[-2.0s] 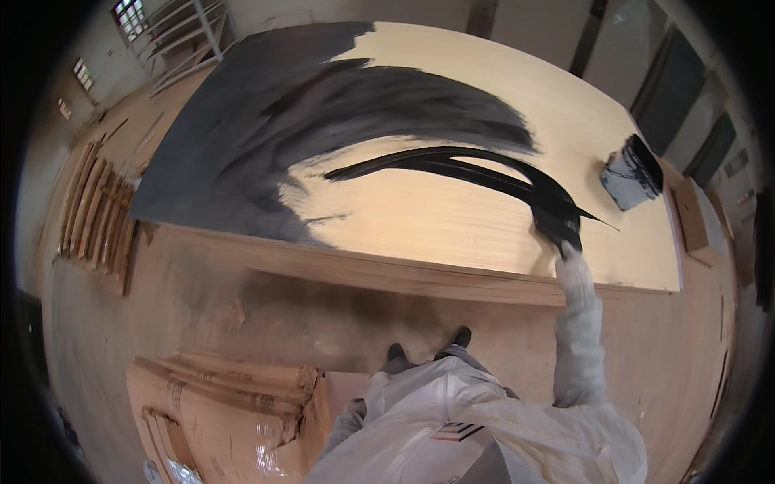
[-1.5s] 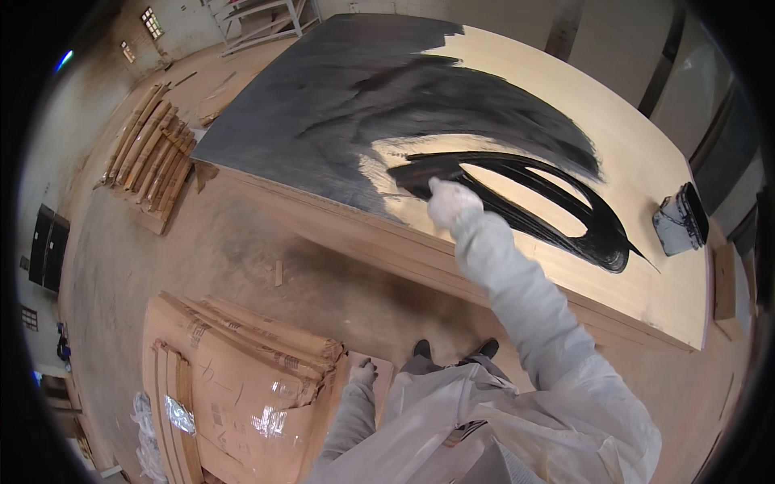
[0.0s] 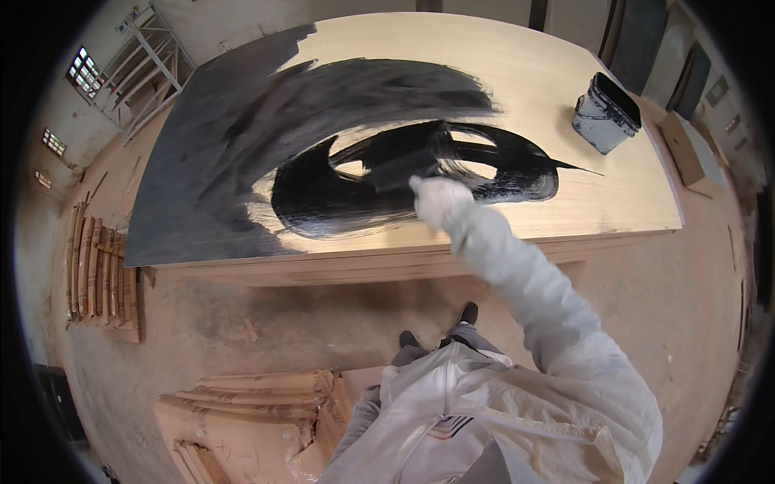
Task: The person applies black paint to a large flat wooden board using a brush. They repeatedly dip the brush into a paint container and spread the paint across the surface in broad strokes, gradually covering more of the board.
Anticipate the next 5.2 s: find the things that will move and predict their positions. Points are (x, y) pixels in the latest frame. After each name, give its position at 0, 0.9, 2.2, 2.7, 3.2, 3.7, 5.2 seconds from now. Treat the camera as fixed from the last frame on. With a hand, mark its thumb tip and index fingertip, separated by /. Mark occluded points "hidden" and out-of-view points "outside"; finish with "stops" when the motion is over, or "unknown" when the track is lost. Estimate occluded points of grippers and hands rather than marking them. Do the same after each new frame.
wide black paint brush: (403, 171) (417, 235) (517, 130) (498, 122) (543, 156) (551, 167) (571, 196)
left hand: (378, 380)/(381, 379) (366, 355)/(368, 353) (387, 370)/(390, 368) (387, 367)/(386, 365) (369, 371)/(369, 368) (355, 352)/(359, 349) (355, 353)/(356, 351)
right hand: (421, 192)/(419, 189) (438, 280)/(436, 259) (537, 142)/(529, 137) (513, 138)/(504, 131) (562, 172)/(556, 163) (575, 187)/(566, 178) (589, 220)/(583, 212)

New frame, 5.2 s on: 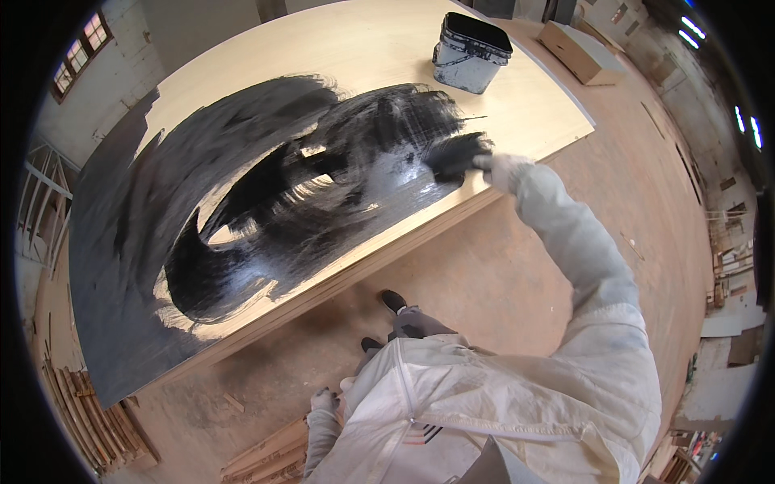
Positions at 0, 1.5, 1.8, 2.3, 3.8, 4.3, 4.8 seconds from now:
wide black paint brush: (459, 156) (475, 195) (453, 209) (422, 235) (326, 155) (310, 184) (316, 144)
left hand: (326, 385)/(327, 382) (331, 389)/(333, 388) (321, 385)/(323, 384) (329, 387)/(332, 386) (337, 392)/(339, 390) (345, 398)/(346, 395) (330, 388)/(331, 383)
right hand: (488, 174)/(479, 166) (511, 215)/(502, 200) (488, 228)/(479, 215) (451, 263)/(445, 247) (344, 180)/(339, 161) (346, 185)/(340, 172) (336, 156)/(332, 147)

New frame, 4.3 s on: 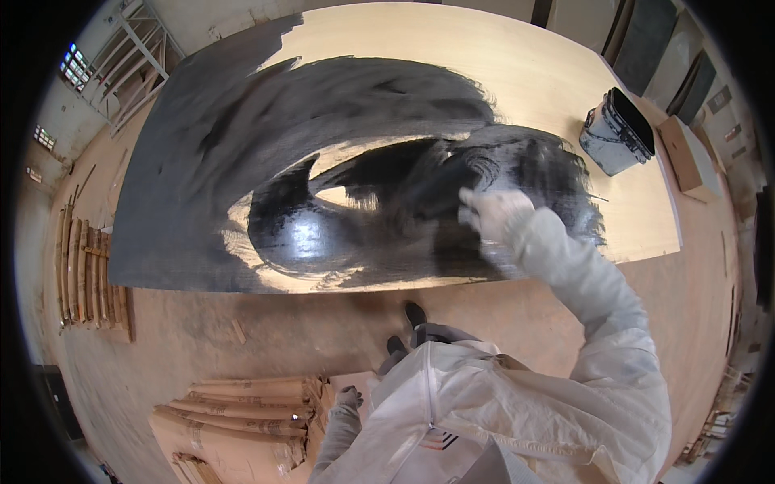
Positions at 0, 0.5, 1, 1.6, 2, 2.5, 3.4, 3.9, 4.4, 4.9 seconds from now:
wide black paint brush: (443, 189) (463, 153) (397, 140) (368, 147) (368, 218) (375, 200) (271, 194) (263, 192) (259, 219) (272, 230)
left hand: (352, 383)/(353, 381) (346, 369)/(347, 365) (343, 372)/(345, 368) (305, 348)/(310, 346) (300, 358)/(303, 354) (295, 351)/(299, 348) (300, 366)/(302, 362) (302, 366)/(305, 363) (303, 373)/(307, 369) (325, 378)/(327, 374)
right hand: (478, 208)/(474, 192) (479, 176)/(475, 163) (421, 162)/(419, 150) (383, 168)/(385, 153) (388, 234)/(390, 217) (398, 212)/(403, 200) (300, 199)/(301, 182) (286, 201)/(287, 189) (295, 198)/(280, 200) (293, 192)/(276, 204)

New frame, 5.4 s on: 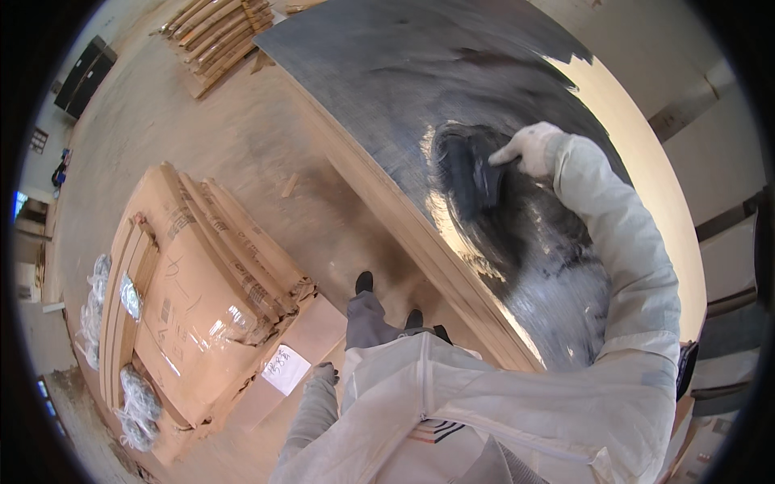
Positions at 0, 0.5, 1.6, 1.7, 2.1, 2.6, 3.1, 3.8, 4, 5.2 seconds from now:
wide black paint brush: (470, 172) (453, 154) (527, 226) (525, 217) (546, 181) (470, 227) (478, 244) (517, 283) (500, 231) (513, 287)
left hand: (330, 360)/(332, 360) (334, 352)/(335, 349) (334, 350)/(335, 347) (334, 359)/(335, 357) (336, 366)/(336, 362) (339, 379)/(340, 375) (353, 394)/(353, 389) (375, 418)/(374, 414) (380, 438)/(379, 434) (395, 432)/(394, 427)
right hand: (524, 162)/(492, 160) (500, 148)/(474, 140) (570, 217)/(553, 210) (565, 206)/(550, 198) (571, 176)/(575, 164) (496, 204)/(508, 191) (497, 221)/(506, 203) (538, 265)/(549, 246) (524, 218)/(532, 202) (532, 277)/(542, 255)

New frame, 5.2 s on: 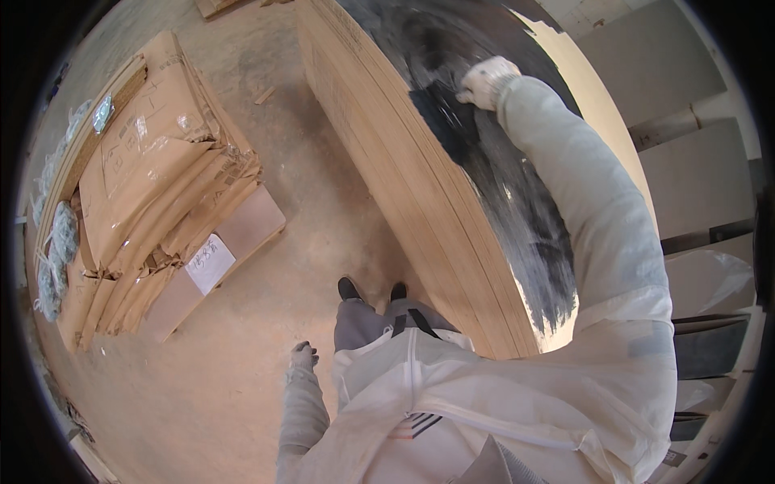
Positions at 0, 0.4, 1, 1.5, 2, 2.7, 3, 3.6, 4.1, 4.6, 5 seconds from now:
wide black paint brush: (444, 116) (467, 177) (477, 159) (507, 232) (525, 264) (521, 279) (544, 337) (545, 348) (546, 328) (549, 336) (547, 337)
left hand: (306, 344)/(306, 340) (322, 364)/(321, 361) (337, 390)/(336, 384) (315, 346)/(315, 342) (332, 357)/(330, 352) (331, 381)/(330, 376) (341, 384)/(339, 379) (338, 381)/(337, 376) (328, 375)/(326, 369) (332, 382)/(331, 375) (335, 378)/(334, 374)
right hand: (462, 100)/(474, 91) (489, 159)/(497, 149) (499, 143)/(506, 134) (533, 224)/(543, 214) (543, 258)/(557, 248) (541, 270)/(555, 258) (563, 328)/(575, 317) (563, 342)/(575, 333) (565, 315)/(578, 305) (566, 327)/(579, 320) (561, 327)/(575, 322)

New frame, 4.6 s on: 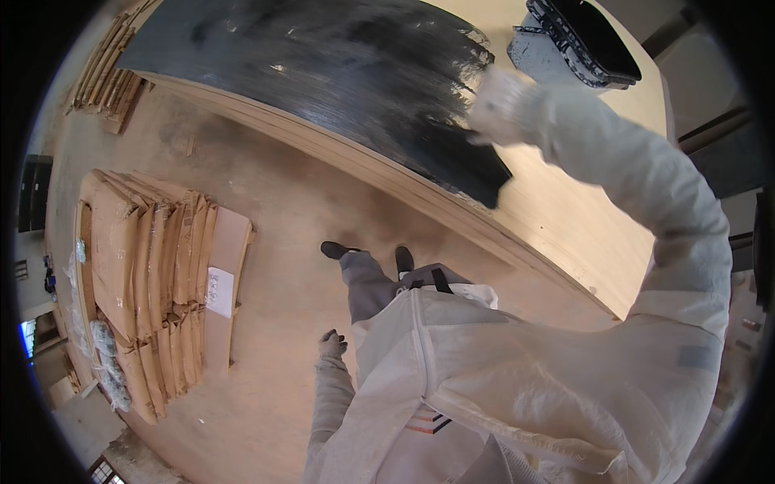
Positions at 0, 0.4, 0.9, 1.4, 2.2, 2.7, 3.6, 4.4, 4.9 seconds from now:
wide black paint brush: (465, 163) (456, 165) (507, 199) (536, 225) (550, 239) (488, 190) (315, 31) (241, 64) (177, 62)
left hand: (334, 332)/(334, 327) (334, 328)/(335, 324) (335, 320)/(335, 316) (330, 313)/(331, 309) (330, 308)/(331, 305) (317, 307)/(318, 303) (253, 207)/(255, 197) (225, 107)/(227, 86) (156, 80)/(161, 71)
right hand: (482, 140)/(500, 121) (467, 141)/(488, 125) (523, 184)/(542, 168) (557, 212)/(574, 197) (570, 227)/(585, 214) (498, 166)/(507, 144) (331, 16)/(356, 8) (217, 104)/(225, 100) (240, 75)/(251, 74)

